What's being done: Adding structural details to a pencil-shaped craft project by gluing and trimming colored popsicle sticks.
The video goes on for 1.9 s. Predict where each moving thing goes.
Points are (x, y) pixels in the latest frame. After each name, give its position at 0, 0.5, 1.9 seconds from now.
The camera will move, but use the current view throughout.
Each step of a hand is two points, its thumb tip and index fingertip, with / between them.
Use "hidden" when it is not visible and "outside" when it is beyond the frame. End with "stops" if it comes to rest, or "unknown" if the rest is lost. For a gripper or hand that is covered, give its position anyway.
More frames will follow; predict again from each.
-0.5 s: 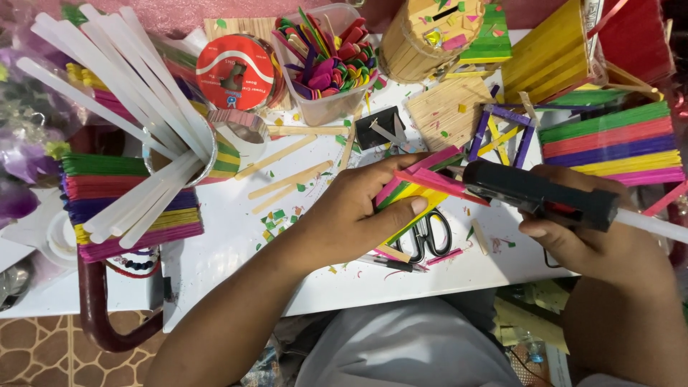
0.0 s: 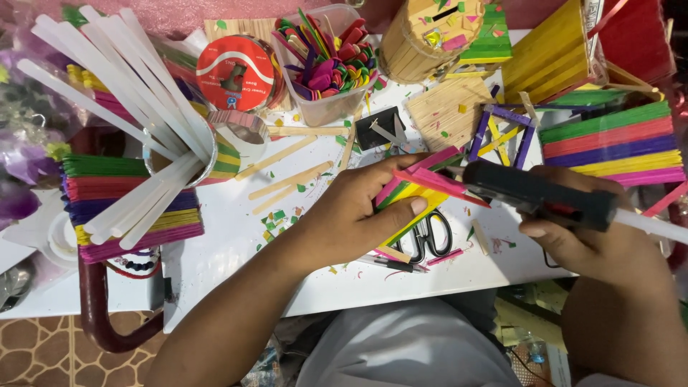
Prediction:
black hot glue gun: (543, 197) (587, 191) (536, 198)
right hand: (525, 229)/(533, 213) (569, 224)/(555, 189) (525, 231)/(531, 217)

